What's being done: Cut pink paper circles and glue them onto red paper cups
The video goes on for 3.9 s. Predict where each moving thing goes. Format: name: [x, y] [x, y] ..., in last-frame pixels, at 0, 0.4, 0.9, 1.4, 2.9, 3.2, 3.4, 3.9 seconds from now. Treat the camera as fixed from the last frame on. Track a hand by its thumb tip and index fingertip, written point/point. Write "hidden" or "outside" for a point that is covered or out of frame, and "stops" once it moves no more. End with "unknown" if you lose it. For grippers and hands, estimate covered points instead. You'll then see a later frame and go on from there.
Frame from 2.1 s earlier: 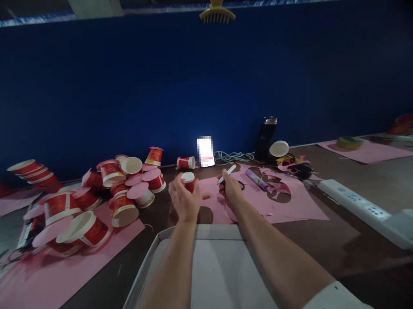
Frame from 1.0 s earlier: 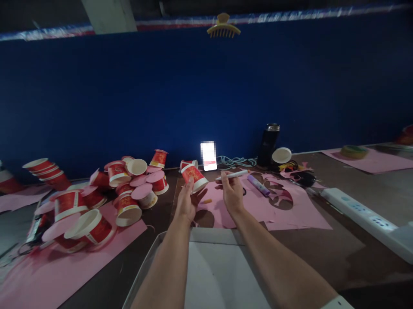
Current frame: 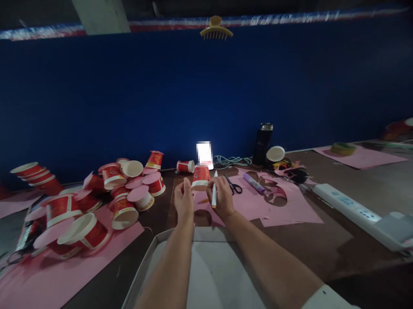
red paper cup: [201, 177] [200, 176] [191, 176] [196, 176] hidden hidden [199, 177] [199, 177]
left hand: [187, 179]/[191, 185] [204, 183]/[206, 185] [190, 185]/[190, 187] [198, 186]/[196, 186] unknown
right hand: [211, 188]/[208, 186] [208, 187]/[204, 185] [207, 187]/[204, 174] [206, 185]/[204, 182] stops

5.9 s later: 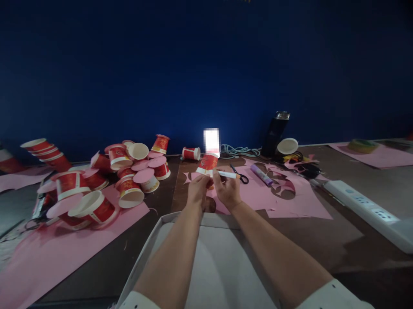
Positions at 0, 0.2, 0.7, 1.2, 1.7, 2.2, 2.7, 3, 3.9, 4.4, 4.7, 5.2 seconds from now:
left hand: [211, 176]/[209, 179] [211, 175]/[209, 178] [214, 175]/[213, 178] [213, 174]/[211, 177] [210, 174]/[208, 175] [208, 174]/[206, 175] [207, 174]/[205, 174] [206, 174]/[205, 174] [205, 175]/[203, 174] stops

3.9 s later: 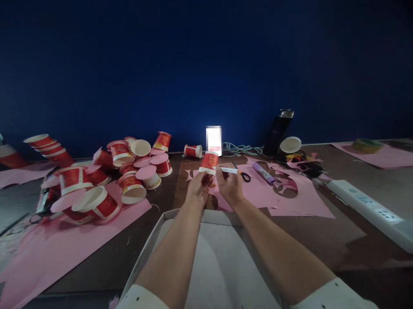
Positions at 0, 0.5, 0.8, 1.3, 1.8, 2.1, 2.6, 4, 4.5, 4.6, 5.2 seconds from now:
left hand: [207, 172]/[205, 172] [207, 172]/[205, 171] [207, 172]/[205, 171] [206, 172]/[204, 172] [206, 170]/[203, 171] [208, 169]/[204, 169] [215, 171]/[214, 171] [217, 172]/[215, 173] stops

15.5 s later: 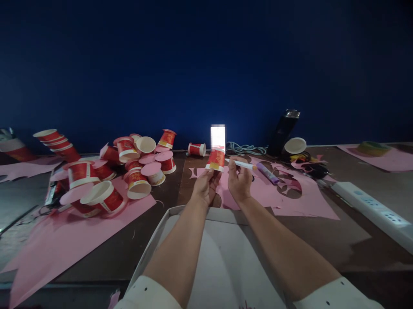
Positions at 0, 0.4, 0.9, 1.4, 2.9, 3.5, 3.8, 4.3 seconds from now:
white marker pen with orange end: [243, 165] [236, 167] [231, 168] [232, 167] [232, 166] [234, 166] [232, 165] [244, 165]
right hand: [232, 162]/[229, 159] [227, 165]/[224, 159] [220, 168]/[216, 166] [221, 167]/[218, 167] [222, 166]/[218, 166] [223, 166]/[220, 166] [221, 167]/[219, 167] [239, 157]/[240, 155]

